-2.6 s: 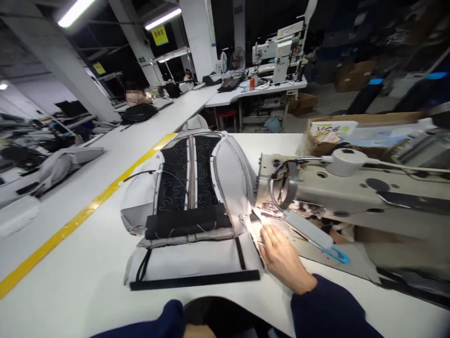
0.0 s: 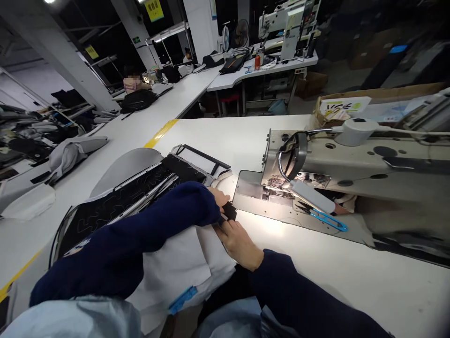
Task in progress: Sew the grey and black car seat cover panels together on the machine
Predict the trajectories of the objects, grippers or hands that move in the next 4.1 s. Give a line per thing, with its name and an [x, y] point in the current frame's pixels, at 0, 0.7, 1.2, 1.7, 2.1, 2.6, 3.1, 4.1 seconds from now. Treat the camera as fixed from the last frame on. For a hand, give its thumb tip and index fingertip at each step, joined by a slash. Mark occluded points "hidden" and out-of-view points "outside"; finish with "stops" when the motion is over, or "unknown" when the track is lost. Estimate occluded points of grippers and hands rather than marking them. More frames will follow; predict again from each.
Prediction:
grey and black car seat cover: [144, 221] [155, 226] [169, 209] [174, 205] [174, 207] [176, 208] [177, 207] [180, 208]
left hand: [226, 214]/[226, 205] [226, 201]/[230, 186] [247, 196]/[247, 197] [249, 199]/[253, 196] [251, 199]/[255, 196] [262, 200]/[262, 198] [266, 201]/[266, 198] [259, 192]/[262, 195]
right hand: [225, 235]/[214, 226] [244, 223]/[237, 220] [254, 218]/[245, 213] [253, 213]/[247, 212] [253, 215]/[248, 213] [264, 216]/[256, 215] [265, 218]/[258, 217] [266, 215]/[261, 213]

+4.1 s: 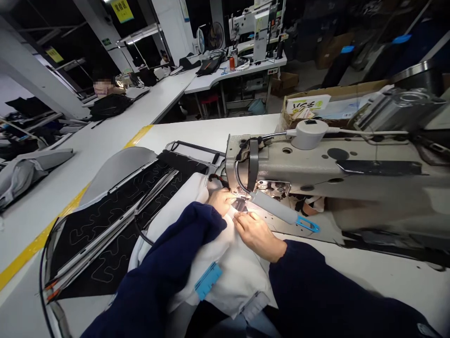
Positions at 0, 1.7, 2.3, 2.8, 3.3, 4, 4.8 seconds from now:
grey and black car seat cover: [144, 230] [128, 225] [82, 235] [117, 236] [129, 221] [139, 216] [141, 213]
left hand: [233, 200]/[237, 203] [237, 210]/[241, 207] [182, 230]/[195, 198] [187, 286]/[191, 287] [240, 226]/[240, 224] [230, 204]/[228, 207] [237, 216]/[234, 216]
right hand: [240, 225]/[236, 222] [215, 230]/[203, 224] unknown

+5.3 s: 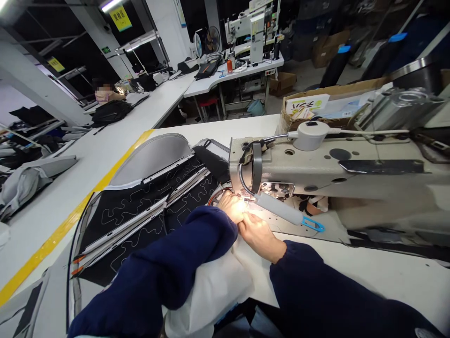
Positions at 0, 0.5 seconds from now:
grey and black car seat cover: [148, 221] [133, 225]
left hand: [244, 207]/[242, 210] [203, 184]/[198, 176]
right hand: [243, 223]/[242, 224] [253, 234]/[240, 228]

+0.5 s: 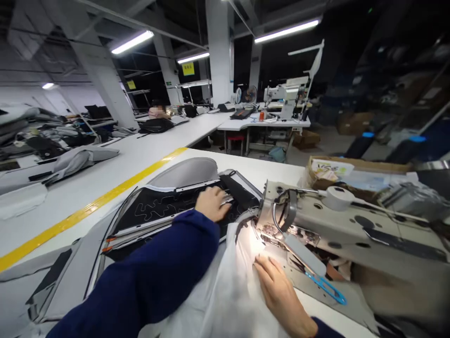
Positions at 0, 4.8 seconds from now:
grey and black car seat cover: [162, 225] [186, 220]
left hand: [229, 209]/[225, 201] [252, 249]/[252, 252]

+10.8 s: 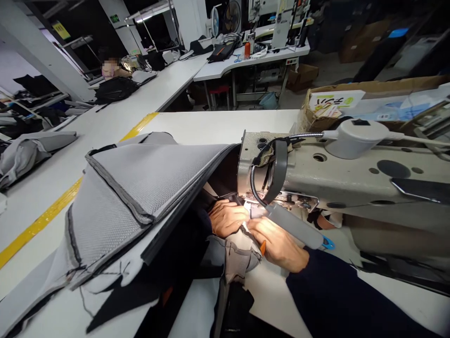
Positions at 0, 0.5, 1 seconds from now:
grey and black car seat cover: [151, 216] [152, 213] [146, 207]
right hand: [256, 236]/[246, 233] [240, 233]/[239, 224] [254, 238]/[248, 241]

